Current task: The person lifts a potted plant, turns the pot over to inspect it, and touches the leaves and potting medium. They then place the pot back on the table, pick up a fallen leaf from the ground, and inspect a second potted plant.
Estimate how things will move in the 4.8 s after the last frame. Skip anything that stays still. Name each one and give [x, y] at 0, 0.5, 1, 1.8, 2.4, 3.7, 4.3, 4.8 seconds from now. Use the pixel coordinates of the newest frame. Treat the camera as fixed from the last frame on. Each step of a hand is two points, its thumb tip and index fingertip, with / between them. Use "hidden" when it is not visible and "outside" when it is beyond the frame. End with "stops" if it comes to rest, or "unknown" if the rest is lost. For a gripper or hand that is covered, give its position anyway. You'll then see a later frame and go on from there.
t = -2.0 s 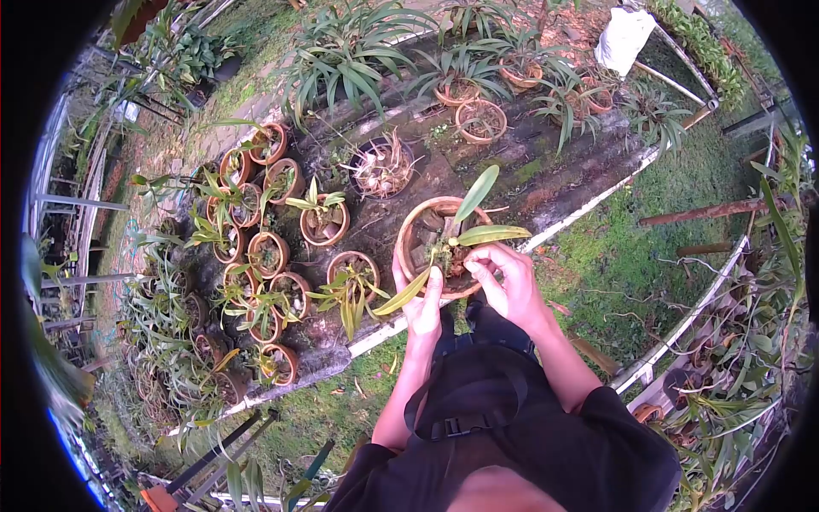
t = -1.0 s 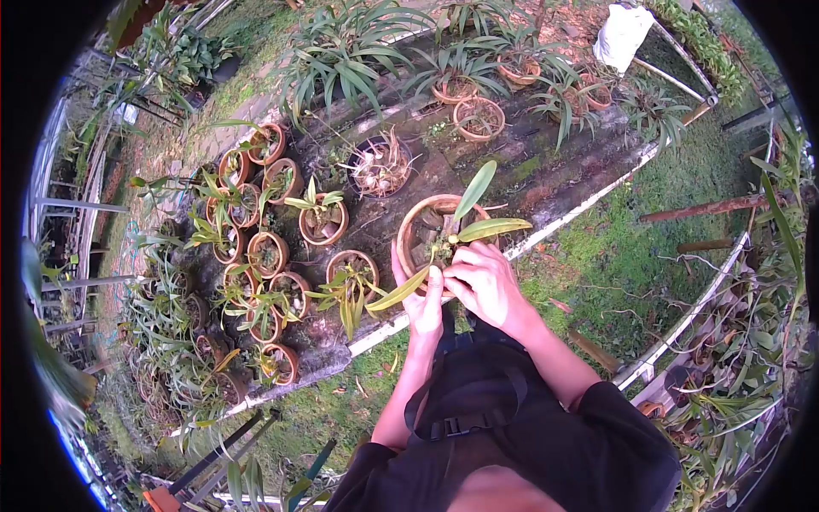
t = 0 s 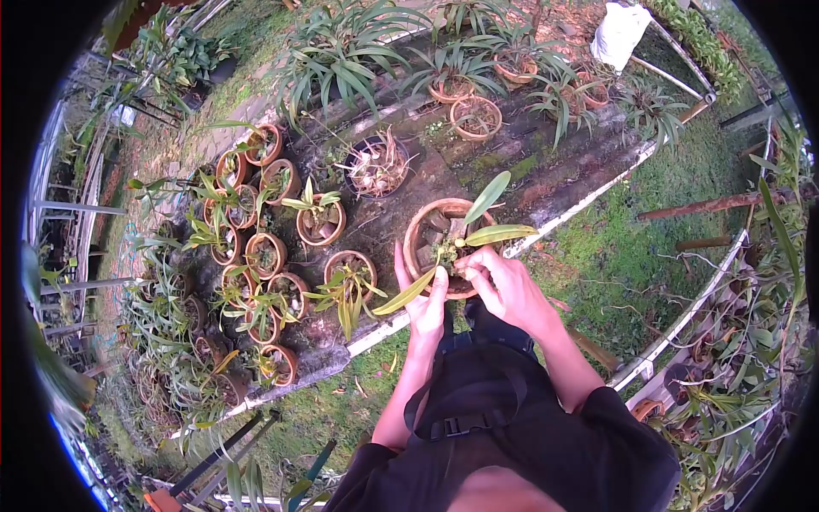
left hand: [443, 271]/[397, 242] [426, 269]/[391, 247] [446, 274]/[392, 244] [446, 275]/[399, 244] [452, 275]/[397, 247] [427, 278]/[388, 256] [454, 288]/[393, 250] [456, 285]/[395, 257]
right hand: [473, 273]/[474, 266] [538, 255]/[544, 255] [464, 276]/[451, 260] [474, 267]/[470, 260] [466, 267]/[467, 260] [534, 267]/[536, 264] [458, 285]/[455, 273] [453, 263]/[461, 262]

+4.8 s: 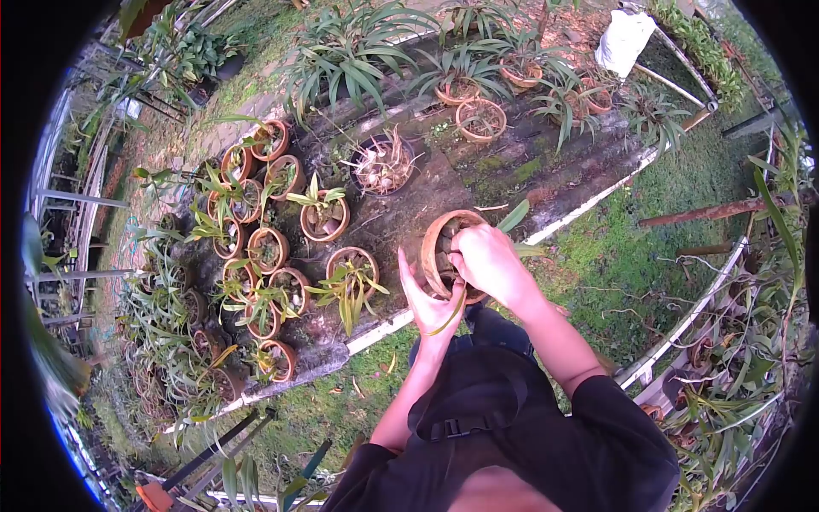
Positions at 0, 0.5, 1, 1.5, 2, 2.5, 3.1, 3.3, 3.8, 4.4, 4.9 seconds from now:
terracotta pot with three-leaf orchid: [461, 256] [459, 258] [452, 253] stops
left hand: [459, 280]/[399, 252] [456, 285]/[400, 255] [448, 280]/[390, 250] [439, 273]/[385, 251] [440, 283]/[407, 249] [419, 264]/[418, 244] [426, 283]/[404, 247] [431, 285]/[409, 247] [423, 281]/[401, 248] [429, 283]/[404, 253] [428, 284]/[407, 252]
right hand: [457, 257]/[465, 257] [459, 266]/[455, 256] [452, 259]/[452, 252] [531, 279]/[531, 258] [475, 253]/[481, 220] [481, 261]/[475, 219] [484, 249]/[482, 236] [479, 250]/[473, 238] [509, 241]/[507, 233] [501, 246]/[499, 241] [515, 233]/[520, 225]

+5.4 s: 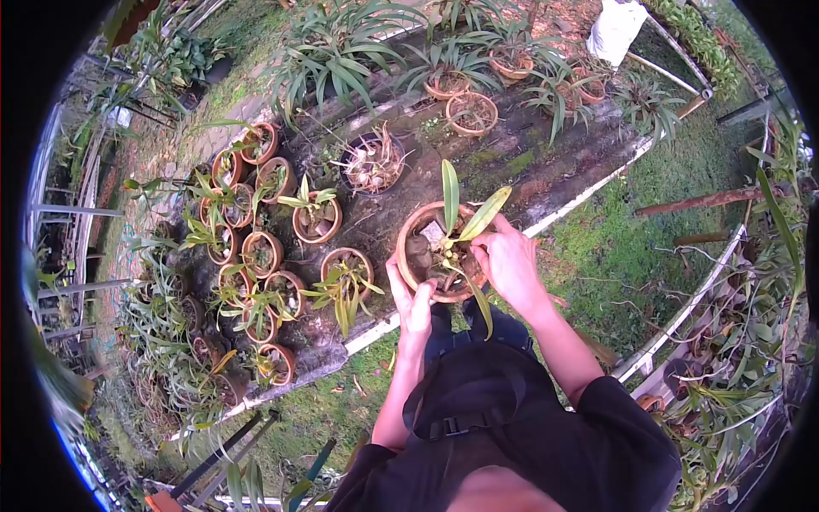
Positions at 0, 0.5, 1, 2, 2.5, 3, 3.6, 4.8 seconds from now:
right hand: [481, 249]/[479, 241] [491, 249]/[489, 242] [477, 252]/[478, 245] [464, 268]/[465, 257] [460, 268]/[458, 256] [453, 270]/[454, 261] [459, 261]/[459, 258] [460, 268]/[458, 256]

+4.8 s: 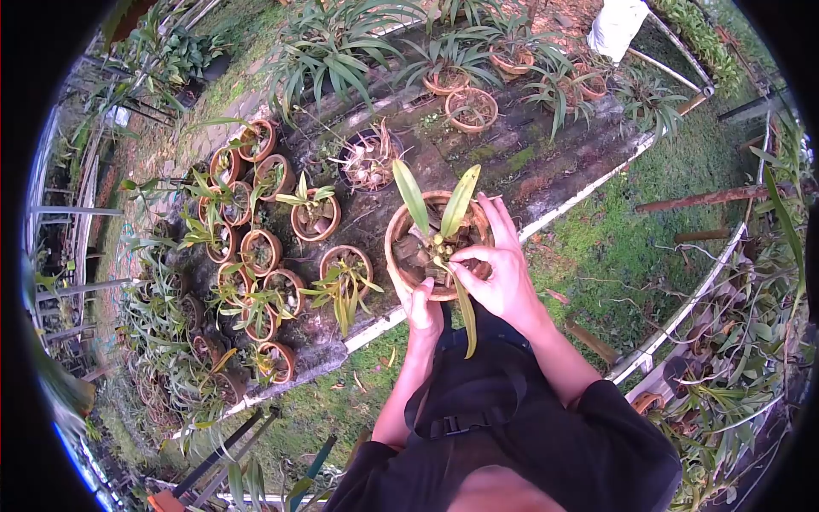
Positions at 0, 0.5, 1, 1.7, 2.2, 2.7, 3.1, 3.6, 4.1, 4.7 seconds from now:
terracotta pot with three-leaf orchid: [439, 246] [435, 246] [424, 253] [411, 255] stops
left hand: [429, 283]/[397, 245] [437, 289]/[397, 259] [432, 298]/[403, 261] [420, 298]/[395, 265] [415, 299]/[391, 267] [420, 297]/[402, 264] [422, 298]/[401, 264] [416, 299]/[395, 267] [411, 297]/[387, 266] [403, 293]/[384, 264]
right hand: [460, 268]/[458, 256] [453, 268]/[453, 254] [446, 271]/[445, 258] [429, 276]/[433, 263] [436, 269]/[439, 258] [439, 278]/[438, 261] [438, 273]/[435, 258] [431, 273]/[433, 260] [435, 268]/[439, 259] [481, 254]/[480, 243]

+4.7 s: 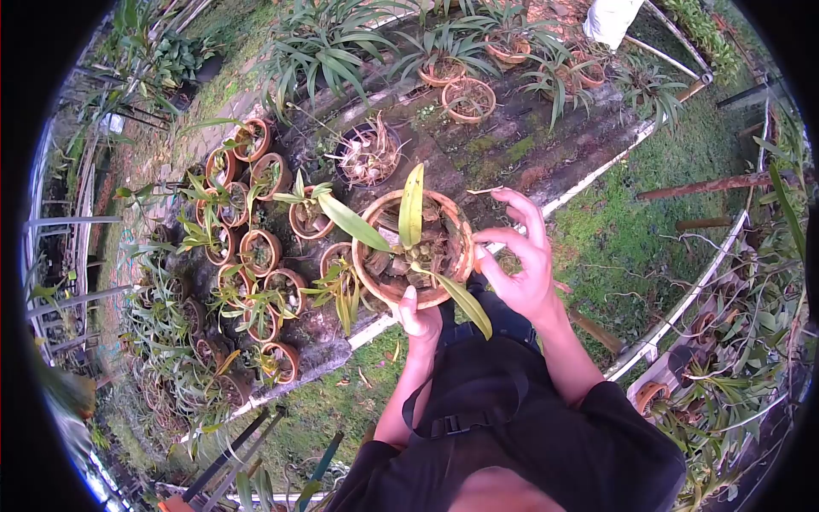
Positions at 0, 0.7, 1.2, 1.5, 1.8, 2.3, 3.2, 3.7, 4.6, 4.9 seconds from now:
terracotta pot with three-leaf orchid: [413, 250] [425, 243] [429, 244] [430, 248] [433, 250] [428, 251] [406, 272] [413, 270] [420, 260] [417, 256]
left hand: [405, 290]/[385, 261] [419, 279]/[378, 249] [420, 273]/[390, 254] [415, 271]/[394, 256] [419, 270]/[397, 259] [407, 280]/[388, 254] [361, 280]/[370, 263] [396, 277]/[375, 260] [383, 267]/[383, 253] [367, 270]/[376, 249]
right hand: [484, 249]/[483, 239] [449, 274]/[438, 255] [451, 261]/[455, 250] [457, 264]/[456, 252] [455, 266]/[452, 257] [478, 242]/[485, 212] [458, 231]/[451, 217] [411, 269]/[413, 264] [530, 212]/[531, 210] [532, 252]/[539, 233]

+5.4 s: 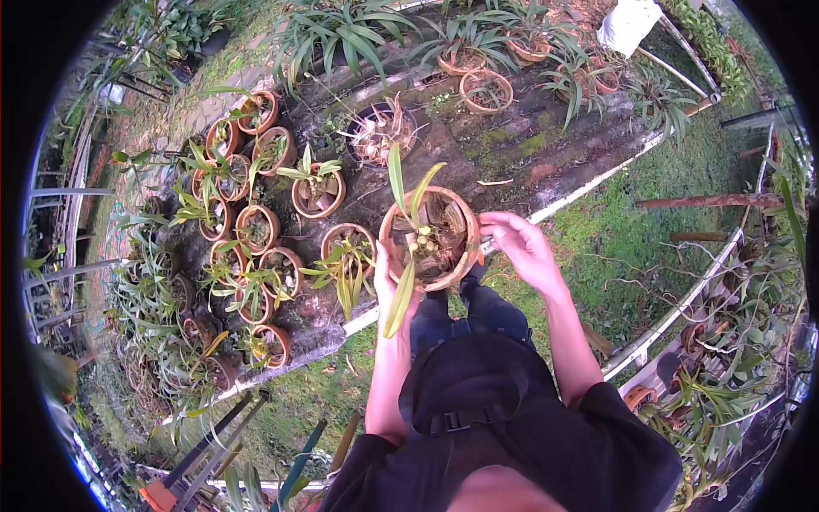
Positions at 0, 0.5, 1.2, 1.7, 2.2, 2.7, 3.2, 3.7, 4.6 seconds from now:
terracotta pot with three-leaf orchid: [429, 238] [415, 239] [363, 264] [367, 261] [363, 265] [357, 283] [297, 346] [308, 328] [308, 324]
left hand: [374, 242]/[393, 220] [365, 245]/[391, 223] [316, 275]/[334, 250] [316, 268]/[338, 244] [314, 273]/[332, 248] [312, 301]/[319, 281] [275, 369]/[273, 349] [300, 352]/[306, 339] [304, 345]/[314, 333]
right hand: [494, 229]/[481, 215] [481, 224]/[464, 217] [415, 260]/[409, 250] [418, 257]/[416, 255] [478, 250]/[476, 243] [382, 265]/[372, 245] [376, 275]/[364, 262] [395, 245]/[393, 238] [497, 244]/[495, 246]

